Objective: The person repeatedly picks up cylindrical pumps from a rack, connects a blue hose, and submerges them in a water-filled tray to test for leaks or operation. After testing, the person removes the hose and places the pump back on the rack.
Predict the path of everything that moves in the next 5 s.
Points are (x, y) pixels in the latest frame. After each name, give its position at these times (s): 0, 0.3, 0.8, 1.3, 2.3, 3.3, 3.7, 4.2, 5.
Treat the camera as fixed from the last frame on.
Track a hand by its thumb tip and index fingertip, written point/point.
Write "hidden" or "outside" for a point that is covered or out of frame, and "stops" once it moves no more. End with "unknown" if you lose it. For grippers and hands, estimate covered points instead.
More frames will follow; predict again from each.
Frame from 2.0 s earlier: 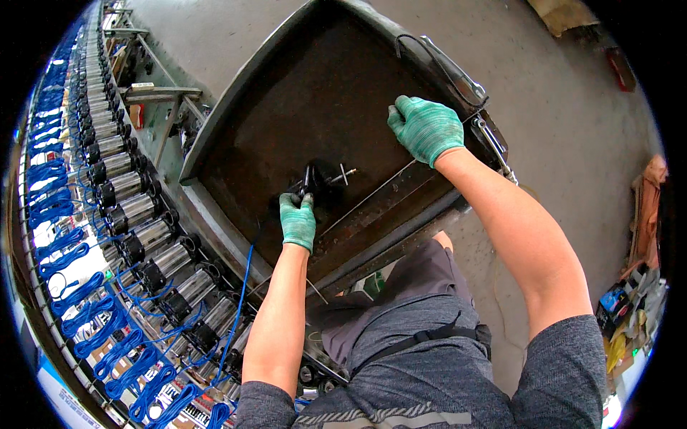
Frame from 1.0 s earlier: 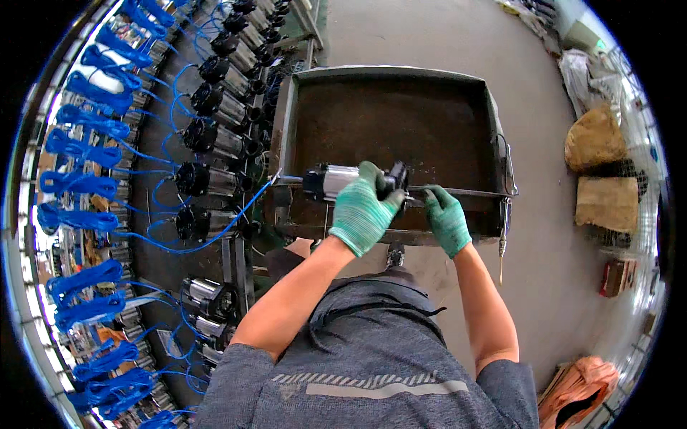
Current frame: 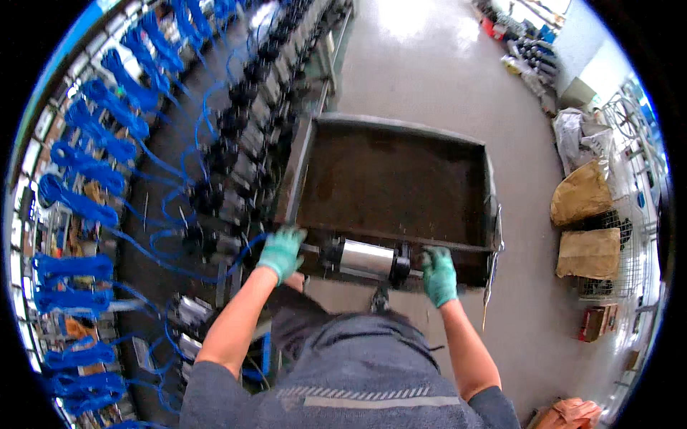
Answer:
T-handle socket wrench: (308, 248) (302, 253) (304, 253) (300, 253) (303, 254) (300, 254) (287, 232) stops
left hand: (301, 257)/(304, 235) (286, 257)/(292, 246) (298, 241)/(295, 244) (293, 248)/(297, 252) (289, 263)/(293, 249) (290, 246)/(294, 250) (276, 226)/(278, 235) (269, 254)/(267, 246) (336, 271)/(334, 248)
right hand: (420, 258)/(422, 250) (381, 262)/(380, 256) (384, 264)/(385, 260) (382, 263)/(383, 260) (383, 264)/(383, 261) (393, 266)/(390, 260) (393, 265)/(390, 259) (389, 263)/(387, 257) (417, 278)/(418, 275)

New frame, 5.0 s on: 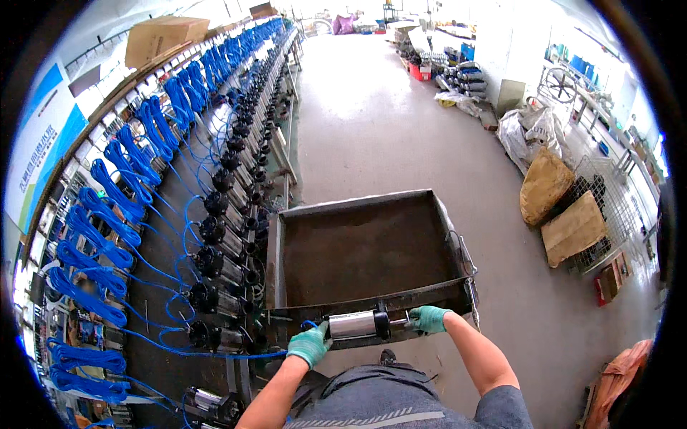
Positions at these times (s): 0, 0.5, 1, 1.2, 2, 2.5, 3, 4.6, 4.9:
steel and black cylindrical pump with blue cable: (353, 325) (353, 326) (353, 325) (352, 325) (351, 325) (352, 326) (353, 324) (407, 311) (386, 315)
cross-handled metal air fitting: (401, 322) (401, 323) (399, 322) (400, 322) (397, 322) (399, 322) (401, 313) hidden (413, 303)
left hand: (329, 342)/(323, 324) (333, 341)/(326, 324) (335, 339)/(326, 325) (334, 339)/(326, 325) (333, 340)/(325, 324) (332, 339)/(325, 323) (293, 327)/(294, 317) (336, 334)/(339, 314) (286, 323)/(283, 310)
right hand: (405, 328)/(407, 325) (402, 329)/(409, 327) (405, 314)/(400, 315) (406, 316)/(400, 316) (401, 318)/(397, 312) (401, 330)/(394, 319) (408, 313)/(404, 309) (429, 309)/(431, 302) (426, 309)/(428, 301)

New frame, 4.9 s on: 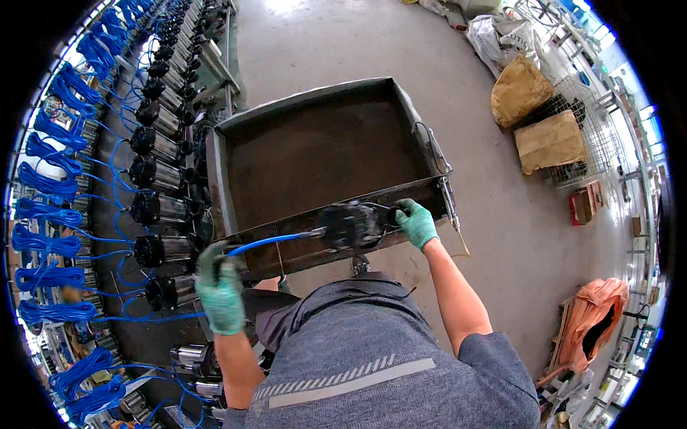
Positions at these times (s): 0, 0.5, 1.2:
steel and black cylindrical pump with blue cable: (350, 226) (317, 238) (368, 223)
cross-handled metal air fitting: (381, 207) (363, 211) hidden
left hand: (230, 258)/(224, 243) (205, 275)/(198, 258) (273, 268)/(265, 248)
right hand: (397, 213)/(398, 204) (370, 220)/(370, 209) (397, 216)/(395, 207)

